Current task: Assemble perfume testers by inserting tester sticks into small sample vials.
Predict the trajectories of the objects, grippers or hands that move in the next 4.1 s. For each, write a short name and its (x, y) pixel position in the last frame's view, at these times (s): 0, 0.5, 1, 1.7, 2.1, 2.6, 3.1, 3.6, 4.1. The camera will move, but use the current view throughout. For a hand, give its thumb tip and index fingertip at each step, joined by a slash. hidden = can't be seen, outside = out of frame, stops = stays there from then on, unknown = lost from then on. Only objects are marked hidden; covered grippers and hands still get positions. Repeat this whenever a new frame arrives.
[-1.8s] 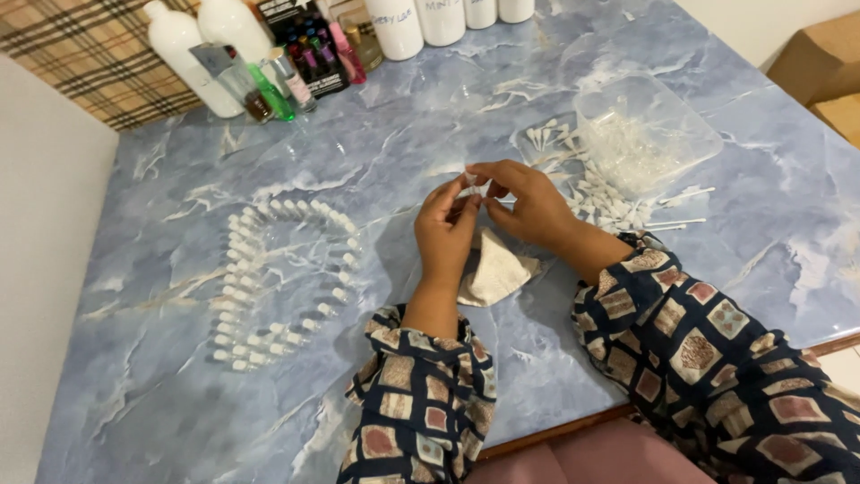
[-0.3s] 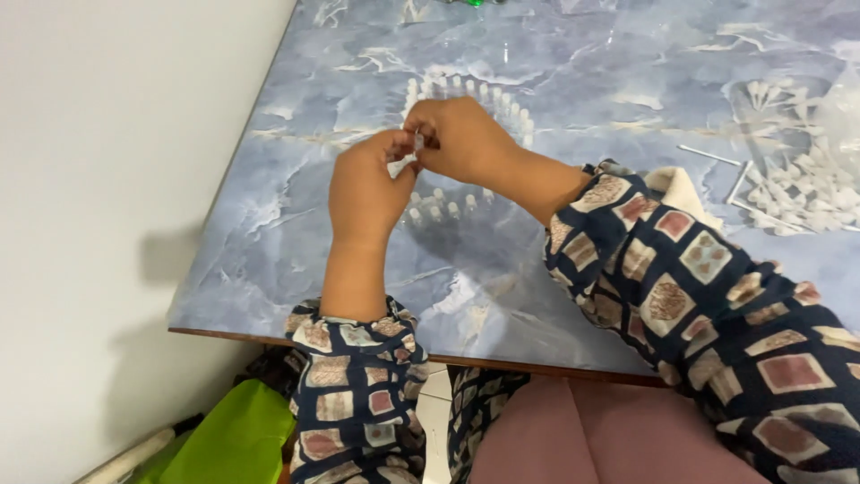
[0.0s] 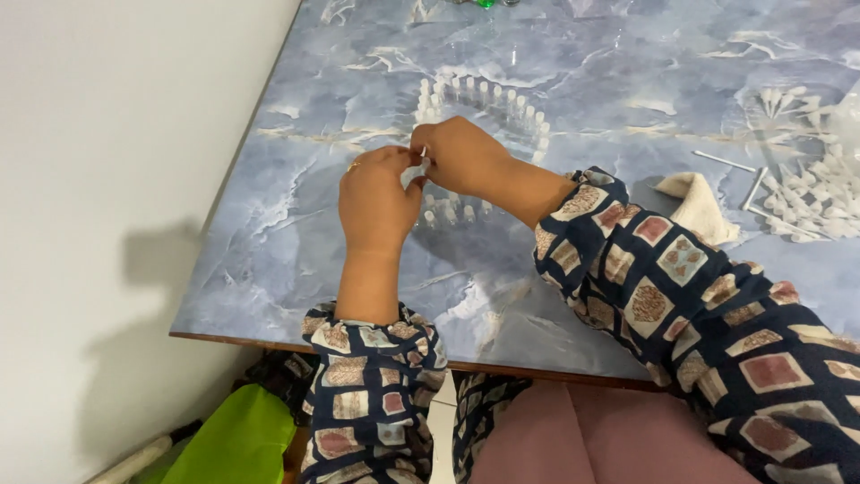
left hand: (419, 181)/(416, 162) (409, 183)/(414, 166) (407, 183)/(418, 175) (405, 172)/(416, 166) (532, 118)/(551, 100) (729, 167)/(737, 146) (719, 168)/(725, 151) stops
right hand: (431, 164)/(422, 159) (427, 179)/(419, 163) (427, 176)/(417, 158) (437, 173)/(420, 153) (539, 126)/(531, 110) (647, 164)/(648, 160) (651, 168)/(648, 165) (651, 169)/(643, 168) (653, 170)/(640, 171)

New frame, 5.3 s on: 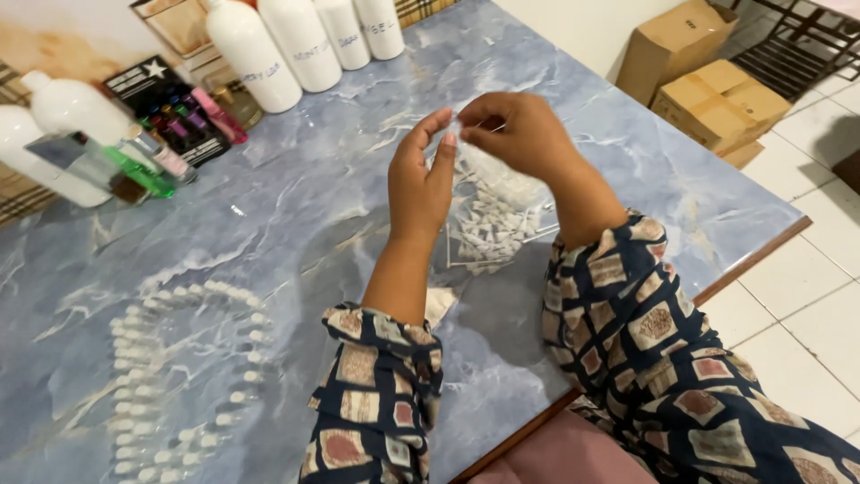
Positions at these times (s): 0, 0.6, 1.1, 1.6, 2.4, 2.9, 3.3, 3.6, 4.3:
small clear sample vial: hidden hidden hidden (472, 102) (380, 215) stops
left hand: (451, 137)/(450, 114) (489, 161)/(491, 165) (494, 152)/(495, 155) (467, 127)/(471, 95) (378, 215)/(367, 201) (381, 217)/(362, 196) (378, 219)/(365, 194) stops
right hand: (467, 136)/(464, 118) (510, 163)/(505, 158) (507, 144)/(501, 129) (481, 109)/(478, 89) (386, 212)/(385, 206) (385, 230)/(367, 198) (384, 221)/(368, 199) (388, 222)/(371, 199) (379, 231)/(368, 202)

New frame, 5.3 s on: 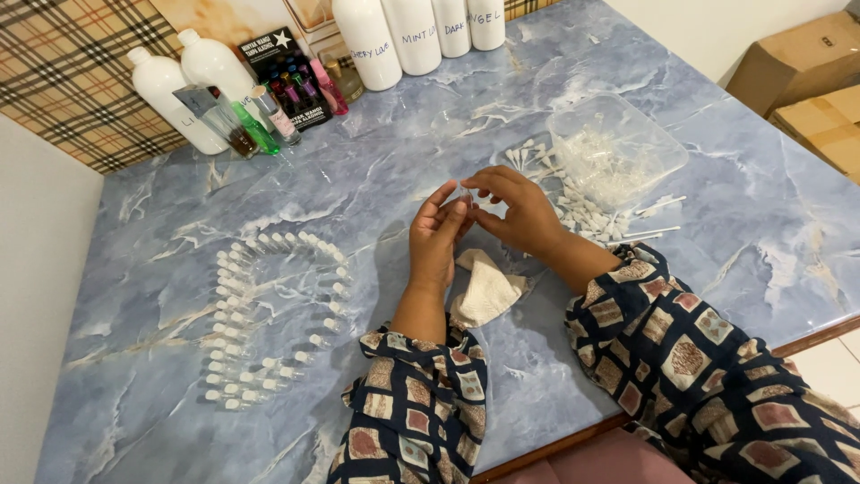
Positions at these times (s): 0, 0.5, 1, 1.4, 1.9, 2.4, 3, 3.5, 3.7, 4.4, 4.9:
small clear sample vial: (466, 195) (469, 195) (466, 197) (453, 197) (463, 195) (438, 192) (444, 192) (433, 191) (437, 192) (450, 190) (463, 193)
cream wiping cloth: (486, 288) (486, 288) (486, 288) (486, 288) (486, 288) (486, 288) (473, 251) (472, 243) (474, 242) (480, 216) (482, 227)
left hand: (462, 204)/(450, 182) (466, 204)/(459, 182) (469, 209)/(450, 182) (463, 207)/(437, 185) (464, 205)/(450, 183) (442, 199)/(428, 183) (446, 200)/(433, 183) (436, 198)/(422, 184) (441, 199)/(428, 185) (455, 199)/(447, 184) (470, 205)/(462, 188)
right hand: (472, 210)/(463, 183) (474, 202)/(466, 179) (475, 207)/(462, 186) (472, 211)/(460, 191) (475, 204)/(462, 185) (479, 241)/(462, 238) (470, 214)/(468, 215) (475, 222)/(473, 218) (473, 215)/(469, 211) (471, 194)/(469, 194) (484, 182)/(480, 181)

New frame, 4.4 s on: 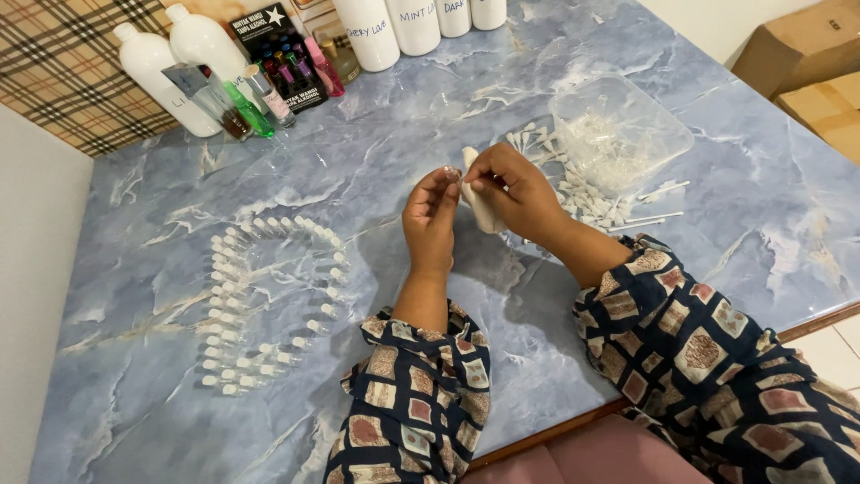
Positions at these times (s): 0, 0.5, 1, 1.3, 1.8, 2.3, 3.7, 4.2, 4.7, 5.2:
cream wiping cloth: (480, 202) (481, 214) (477, 218) (480, 216) (469, 216) (478, 213) (474, 216) (477, 216) stops
left hand: (455, 184)/(447, 168) (470, 190)/(462, 173) (460, 187)/(453, 174) (468, 190)/(460, 178) (452, 187)/(444, 175) (461, 188)/(456, 179) (463, 192)/(451, 173) (451, 186)/(445, 172) (454, 185)/(452, 194) (459, 184)/(455, 178)
right hand: (471, 179)/(469, 178) (484, 166)/(481, 165) (471, 179)/(475, 177) (478, 174)/(480, 176) (459, 190)/(462, 175) (468, 179)/(470, 168) (463, 187)/(467, 180) (462, 184)/(460, 174) (464, 190)/(461, 178) (467, 190)/(465, 176)

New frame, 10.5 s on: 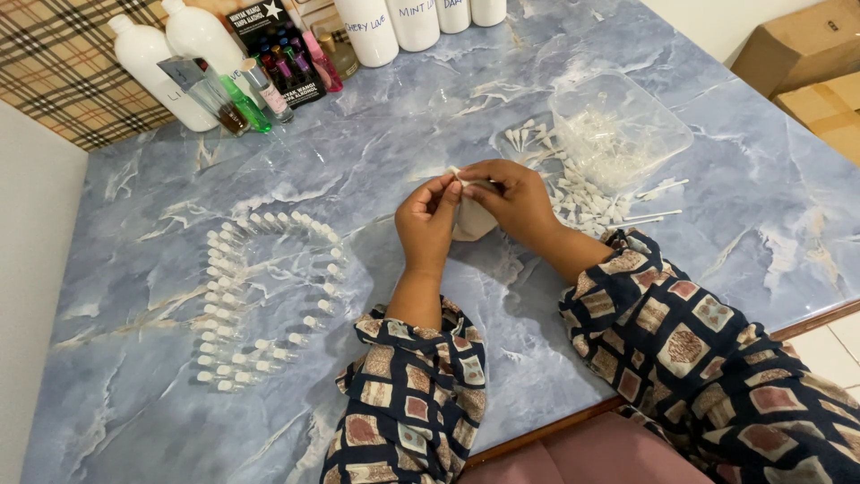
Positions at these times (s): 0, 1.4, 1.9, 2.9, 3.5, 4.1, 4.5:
cream wiping cloth: (472, 216) (472, 256) stops
thin white stick: hidden hidden (488, 202) (475, 185) (473, 192) stops
left hand: (459, 182)/(454, 175) (441, 184)/(440, 167) (453, 184)/(450, 169) (462, 196)/(456, 174) stops
right hand: (460, 189)/(459, 173) (455, 233)/(448, 223) (502, 201)/(505, 197) (500, 170)/(498, 177) (478, 187)/(481, 191) (476, 190)/(480, 189) (481, 186)/(486, 191)

